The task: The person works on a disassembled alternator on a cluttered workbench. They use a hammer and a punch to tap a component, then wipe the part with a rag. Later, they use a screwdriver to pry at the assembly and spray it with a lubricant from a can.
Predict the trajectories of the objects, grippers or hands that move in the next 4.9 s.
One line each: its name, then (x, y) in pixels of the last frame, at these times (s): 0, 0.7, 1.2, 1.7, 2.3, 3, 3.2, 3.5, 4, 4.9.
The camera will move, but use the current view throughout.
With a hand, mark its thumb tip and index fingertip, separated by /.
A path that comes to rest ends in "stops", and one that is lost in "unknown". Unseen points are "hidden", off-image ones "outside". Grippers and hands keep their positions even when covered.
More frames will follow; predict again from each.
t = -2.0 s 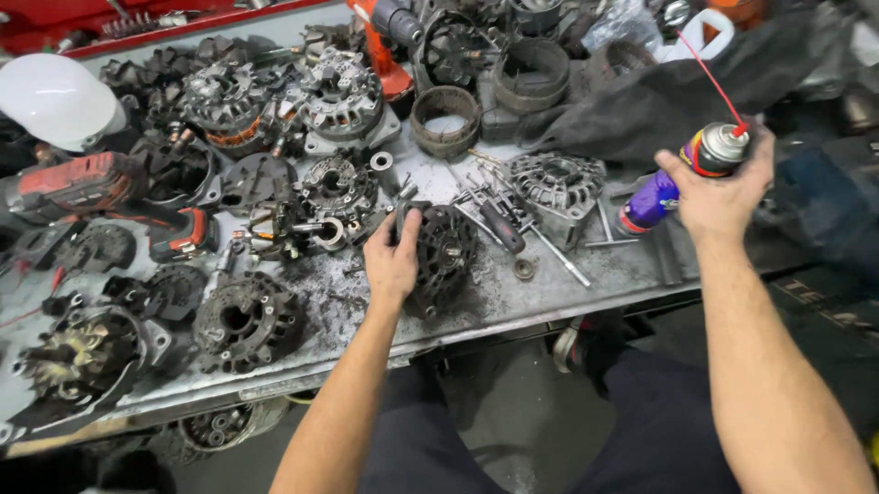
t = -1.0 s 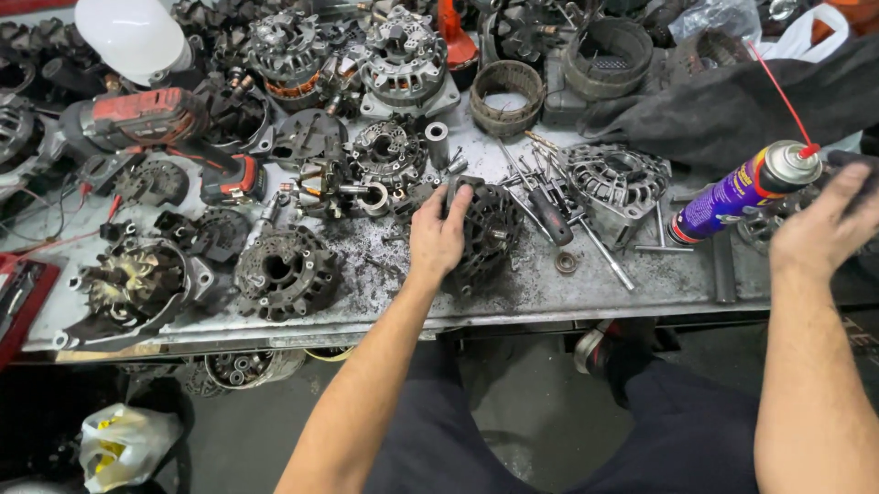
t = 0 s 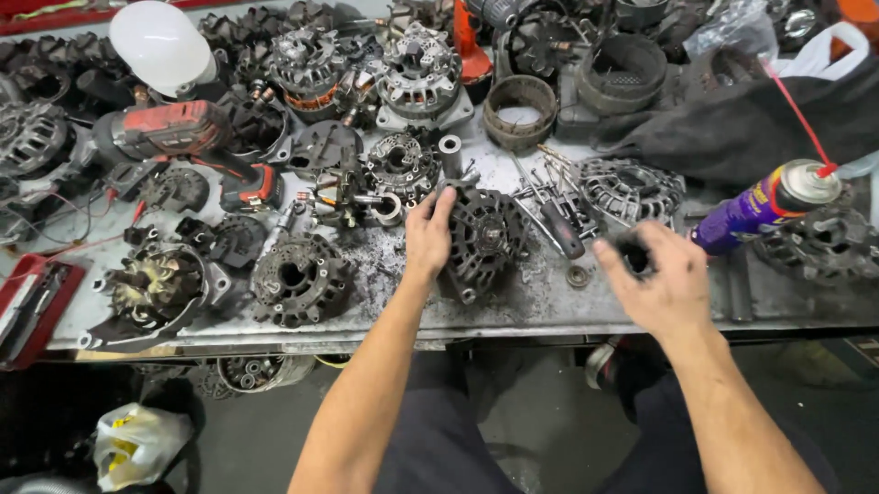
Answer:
purple spray can with red straw: (760, 209) (760, 209) (760, 209) (760, 209) (760, 209) (760, 209) (760, 209) (760, 209) (761, 211) (816, 276)
small black pulley: (632, 255) (564, 283) (556, 284) (561, 286) (622, 281) (629, 285) (625, 287) (730, 241) hidden hidden
left hand: (451, 194)/(457, 203) (450, 187)/(453, 191) (448, 187)/(453, 192) (449, 187)/(452, 191) (449, 188)/(446, 188) (451, 188)/(444, 189) (451, 188)/(444, 190) (448, 185)/(438, 188) (450, 192)/(446, 193) (474, 210)/(472, 205)
right hand: (589, 243)/(616, 255) (545, 298)/(562, 272) (539, 302)/(554, 278) (545, 307)/(559, 275) (602, 302)/(623, 272) (611, 306)/(634, 273) (607, 309)/(628, 274) (691, 226)/(720, 219) (740, 203)/(813, 201) (830, 248)/outside

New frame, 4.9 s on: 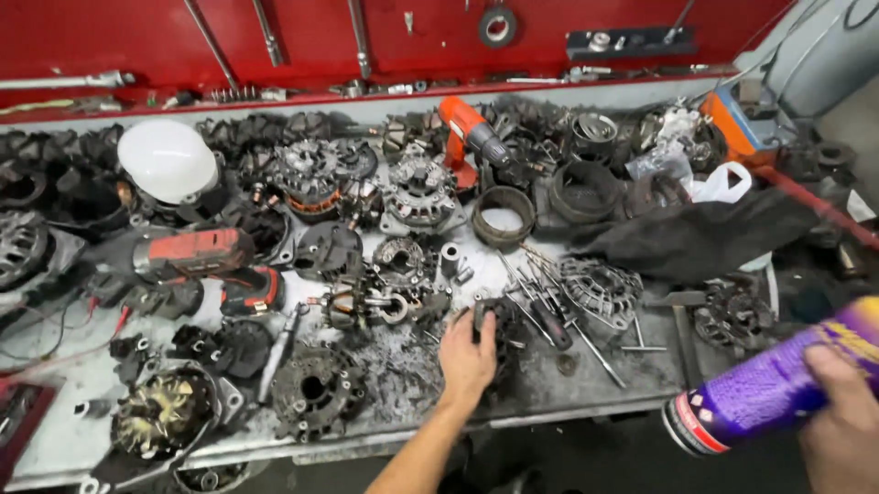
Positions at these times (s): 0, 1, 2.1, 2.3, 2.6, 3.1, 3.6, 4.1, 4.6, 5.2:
purple spray can with red straw: (776, 384) (798, 469) (617, 452) (615, 447) (614, 464) (741, 346) (712, 304) (696, 306) stops
left hand: (491, 319)/(482, 310) (487, 318)/(466, 311) (468, 306)/(470, 304) (467, 304)/(462, 303) (466, 303)/(453, 301) (463, 305)/(447, 303) (460, 308)/(446, 308) (464, 312)/(456, 308) (464, 314)/(466, 320) (468, 313)/(471, 319)
right hand: (783, 364)/(823, 321) (782, 453)/(827, 392) (587, 423)/(608, 360) (584, 411)/(604, 348) (584, 432)/(599, 364) (730, 331)/(813, 312) (709, 284)/(800, 266) (693, 273)/(780, 269) (537, 299)/(546, 294) (518, 296)/(541, 291)

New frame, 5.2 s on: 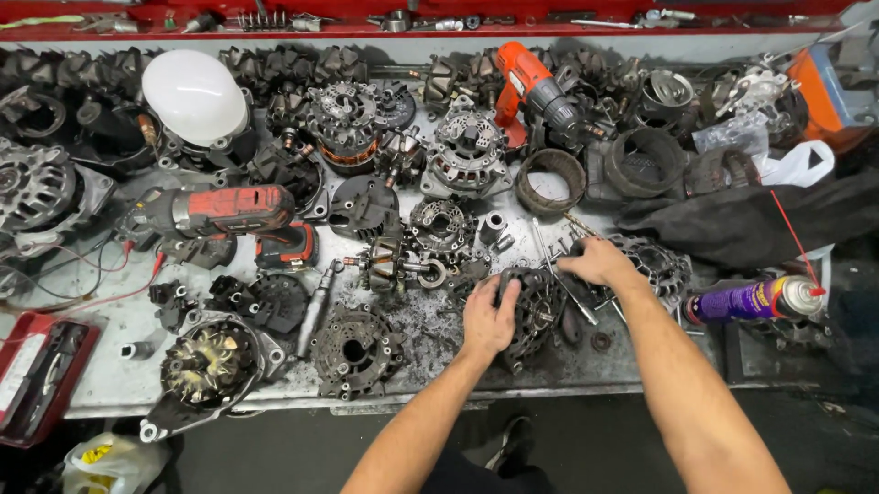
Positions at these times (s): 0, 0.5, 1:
right hand: (558, 266)/(580, 261) (558, 337)/(572, 310) (550, 327)/(556, 316)

